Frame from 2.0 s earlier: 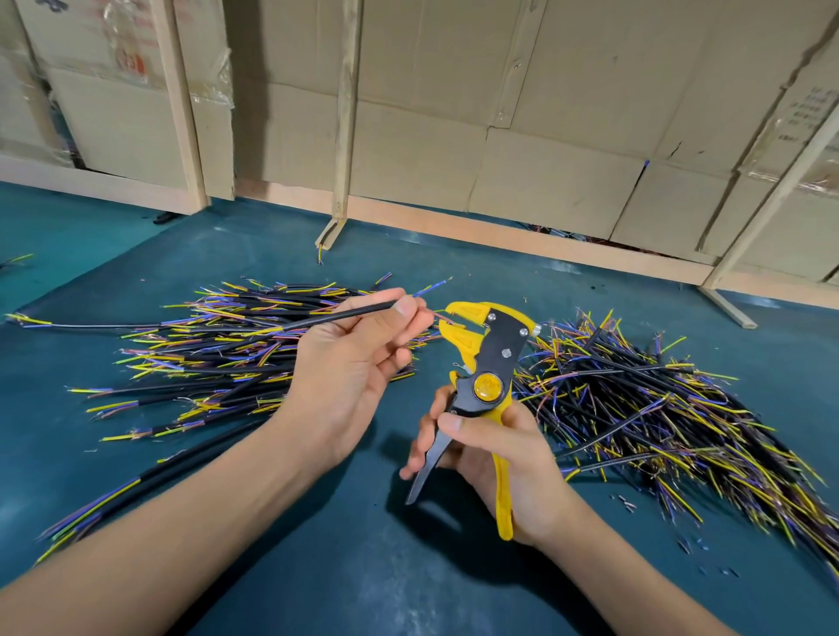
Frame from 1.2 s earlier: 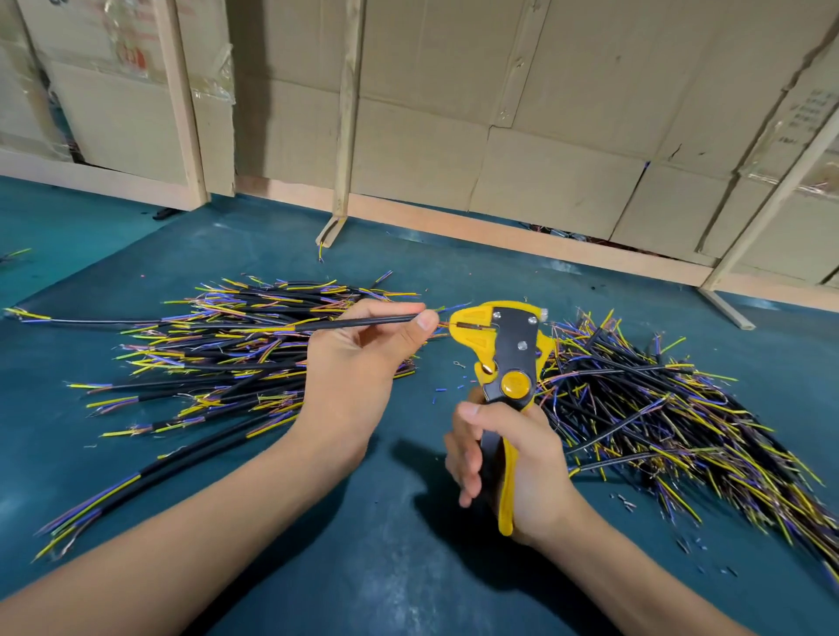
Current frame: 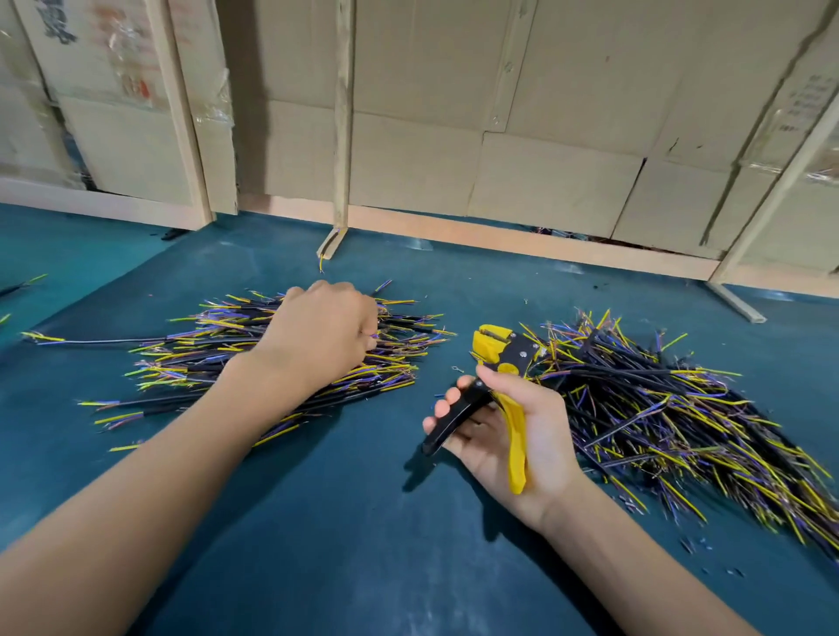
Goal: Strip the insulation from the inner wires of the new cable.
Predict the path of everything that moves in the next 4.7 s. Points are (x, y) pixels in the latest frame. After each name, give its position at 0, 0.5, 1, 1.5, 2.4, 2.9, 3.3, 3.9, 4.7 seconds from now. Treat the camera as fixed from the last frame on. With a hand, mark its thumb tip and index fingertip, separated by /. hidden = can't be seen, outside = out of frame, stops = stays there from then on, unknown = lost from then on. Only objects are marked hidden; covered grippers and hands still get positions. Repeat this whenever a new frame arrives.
yellow and black wire stripper: (506, 375) (535, 359) (547, 360) (547, 359) (497, 384) (494, 386) (493, 387) (501, 380) (488, 387)
short black three-core cable: hidden (401, 340) (411, 373) (404, 370) (383, 349) (382, 348) (381, 347) (380, 340) (380, 328)
left hand: (375, 333)/(368, 333) (432, 324)/(447, 311) (450, 371)/(458, 356) (454, 343)/(463, 346) (414, 309)/(422, 311) (415, 314)/(425, 313) (416, 314)/(425, 314) (414, 313)/(422, 314) (401, 309)/(406, 308)
right hand: (467, 370)/(454, 385) (482, 372)/(470, 369) (472, 377)/(482, 362) (467, 380)/(480, 363) (440, 404)/(430, 412) (439, 415)/(435, 420) (438, 415)/(433, 421) (453, 404)/(440, 411) (441, 421)/(424, 423)

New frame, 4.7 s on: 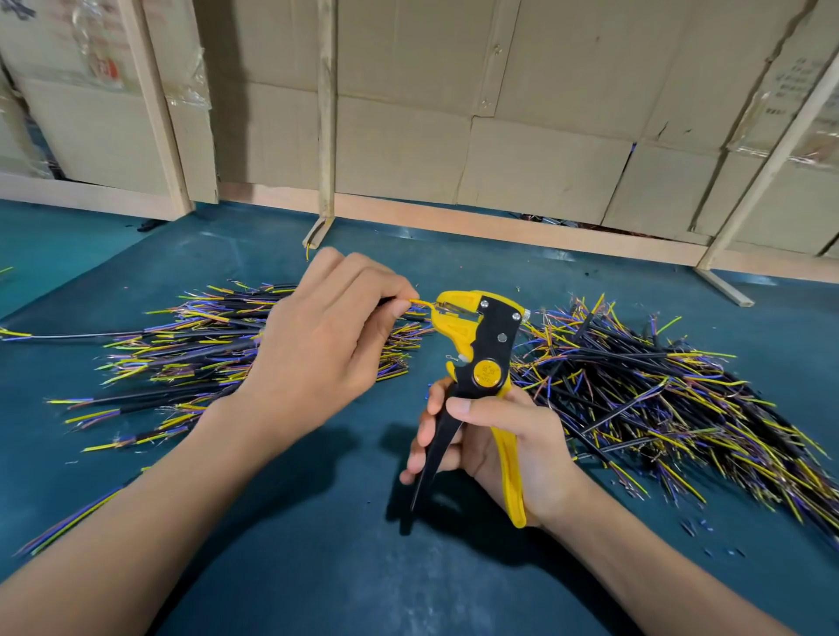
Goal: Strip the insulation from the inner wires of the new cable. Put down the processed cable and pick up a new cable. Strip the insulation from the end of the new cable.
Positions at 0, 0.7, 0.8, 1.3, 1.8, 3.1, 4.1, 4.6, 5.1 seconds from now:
yellow and black wire stripper: (486, 372) (489, 379) (492, 376) (512, 357) (521, 358) (517, 351) (554, 340) (585, 337) (544, 342)
short black three-core cable: (371, 315) (378, 325) (380, 324) (395, 299) hidden hidden hidden hidden hidden
short black three-core cable: hidden hidden hidden hidden hidden (371, 343) (407, 331) (441, 345) (408, 277)
left hand: (394, 294)/(399, 293) (400, 307)/(409, 295) (404, 312)/(410, 299) (429, 283)/(431, 251) (355, 347)/(343, 337) (432, 371)/(451, 291) (362, 319)/(376, 310) (399, 370)/(408, 401) (429, 344)/(445, 358)
right hand: (438, 410)/(420, 412) (443, 424)/(435, 428) (453, 418)/(452, 429) (470, 358)/(456, 375) (484, 350)/(467, 368) (452, 367)/(449, 366) (478, 365)/(486, 350) (511, 336)/(526, 330) (478, 357)/(480, 356)

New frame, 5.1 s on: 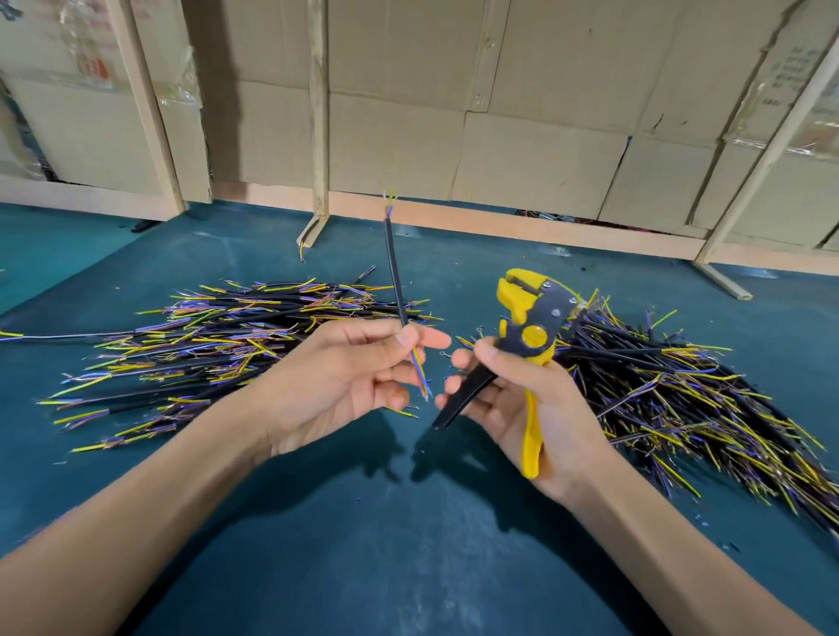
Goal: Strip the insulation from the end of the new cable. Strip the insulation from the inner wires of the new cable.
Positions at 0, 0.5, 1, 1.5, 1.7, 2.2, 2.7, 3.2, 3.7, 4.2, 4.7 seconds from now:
yellow and black wire stripper: (534, 337) (509, 347) (512, 345) (532, 340) (506, 354) (511, 351) (514, 349) (534, 338) (501, 357) (501, 354) (488, 359)
short black three-core cable: (396, 273) (416, 286) (408, 297) (374, 280) (331, 260) (356, 288) (372, 278) (462, 348) (431, 416) (431, 412) (430, 425)
left hand: (417, 340)/(435, 354) (429, 353)/(450, 323) (424, 375)/(447, 341) (414, 339)/(432, 310) (390, 305)/(402, 271) (384, 298)/(397, 331) (420, 344)/(425, 352) (418, 409)/(404, 415) (450, 348)/(453, 352) (443, 345)/(455, 323) (437, 376)/(447, 355)
right hand: (467, 353)/(470, 352) (439, 396)/(448, 375) (451, 390)/(453, 371) (477, 354)/(468, 359) (447, 387)/(439, 383) (453, 371)/(447, 375) (456, 365)/(447, 369) (465, 351)/(469, 351) (429, 395)/(427, 378) (427, 392)/(420, 374) (422, 408)/(412, 389)

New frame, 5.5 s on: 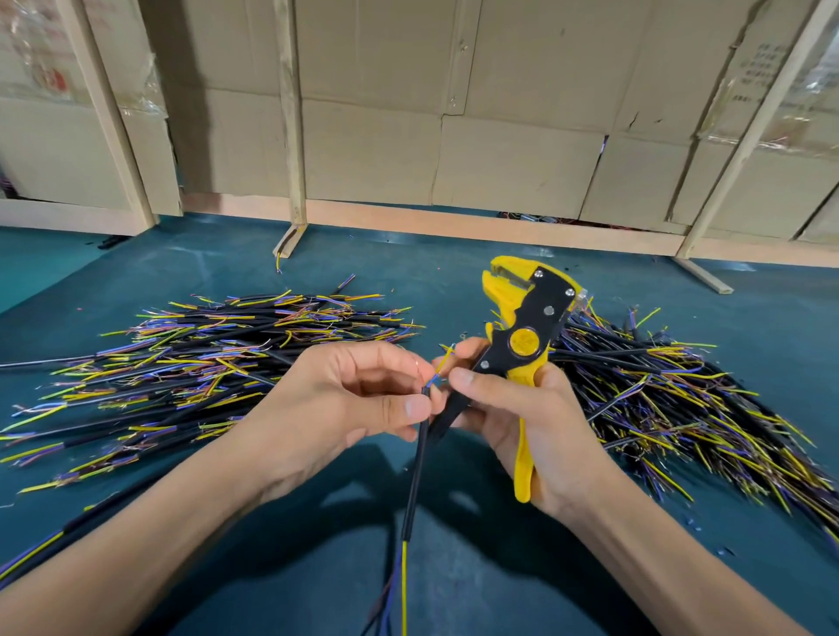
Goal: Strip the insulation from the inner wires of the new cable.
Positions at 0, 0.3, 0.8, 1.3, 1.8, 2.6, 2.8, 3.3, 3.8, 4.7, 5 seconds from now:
yellow and black wire stripper: (523, 342) (522, 345) (488, 363) (496, 361) (491, 377) (469, 394) (467, 396) (467, 394) (464, 400) (475, 381) (471, 386)
short black three-core cable: (417, 472) (414, 474) (396, 505) (400, 484) (335, 346) (332, 331) (330, 337) (333, 335) (327, 337) (320, 328) (312, 328)
left hand: (428, 417)/(435, 385) (426, 419)/(436, 390) (420, 444)/(431, 430) (430, 424)/(442, 408) (390, 332)/(369, 306) (386, 320)/(342, 285) (387, 318)/(350, 287) (384, 323)/(386, 301) (382, 323)/(369, 271) (363, 320)/(357, 267) (358, 310)/(343, 262)
right hand: (452, 379)/(450, 353) (448, 383)/(452, 357) (431, 414)/(427, 386) (435, 404)/(435, 379) (433, 391)/(425, 402) (415, 411)/(409, 425) (413, 416)/(407, 431) (413, 415)/(410, 436) (410, 420)/(407, 445) (425, 407)/(405, 419) (421, 413)/(400, 426)

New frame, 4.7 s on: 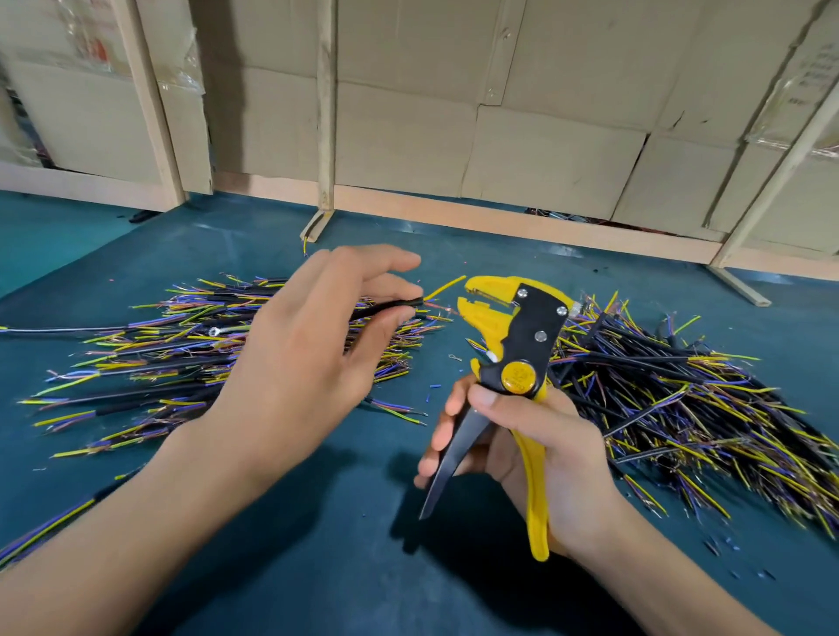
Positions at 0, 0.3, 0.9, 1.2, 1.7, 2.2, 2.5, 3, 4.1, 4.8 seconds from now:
yellow and black wire stripper: (518, 378) (515, 382) (509, 389) (506, 395) (505, 399) (522, 385) (505, 390) (503, 397) (512, 403) (509, 401)
short black three-core cable: (361, 312) (355, 311) (363, 318) (366, 333) (368, 346) (366, 344) (361, 342) (371, 349) (392, 347) (612, 278)
left hand: (403, 307)/(404, 251) (401, 296)/(393, 244) (405, 308)/(403, 262) (419, 314)/(412, 268) (429, 318)/(404, 283) (432, 321)/(406, 285) (423, 318)/(398, 282) (427, 323)/(412, 285) (436, 328)/(413, 299) (625, 292)/(660, 269)
right hand: (465, 401)/(441, 412) (462, 407)/(437, 418) (457, 410)/(434, 419) (451, 416)/(431, 428) (452, 423)/(432, 437) (475, 428)/(466, 451) (457, 432)/(440, 450) (442, 420)/(415, 435) (461, 436)/(440, 456) (485, 378)/(448, 395)

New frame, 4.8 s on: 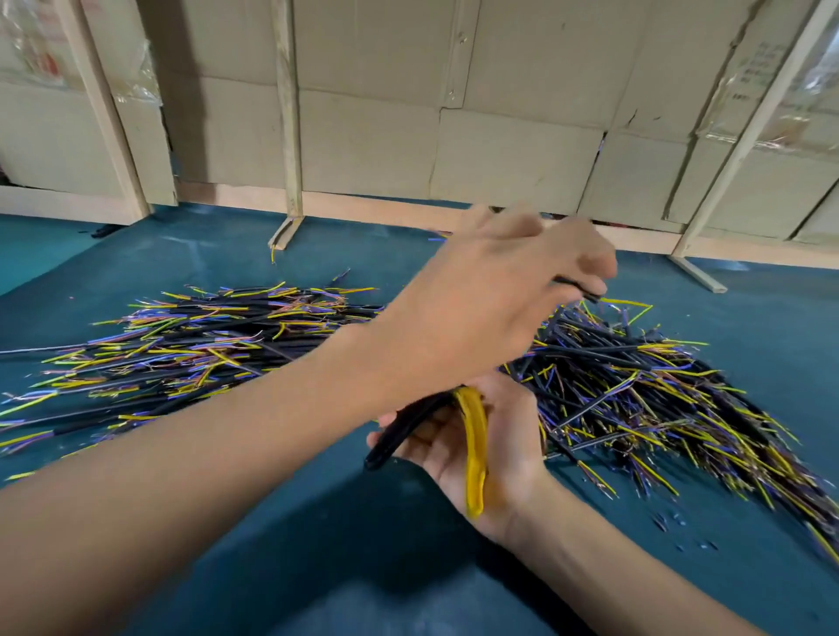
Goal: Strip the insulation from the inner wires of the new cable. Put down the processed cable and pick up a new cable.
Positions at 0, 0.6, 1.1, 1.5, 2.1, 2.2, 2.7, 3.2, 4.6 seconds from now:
yellow and black wire stripper: (461, 397) (487, 346) (495, 350) (496, 348) (526, 333) (522, 336) (518, 339) (479, 359) (470, 370)
short black three-core cable: hidden hidden (148, 331) (226, 303) (367, 351) (363, 344) (366, 353) (330, 318) (328, 324)
left hand: (563, 288)/(593, 265) (335, 344)/(340, 312) (231, 317)/(217, 320) (277, 283)/(305, 254) (414, 335)/(416, 291) (408, 327)/(414, 302) (401, 348)/(410, 328) (386, 295)/(404, 313) (380, 296)/(394, 315)
right hand: (439, 376)/(402, 394) (438, 366)/(402, 341) (449, 365)/(410, 343) (448, 367)/(408, 346) (446, 363)/(459, 344) (441, 366)/(457, 347) (438, 372)/(451, 348) (427, 384)/(399, 384) (426, 395)/(403, 401)

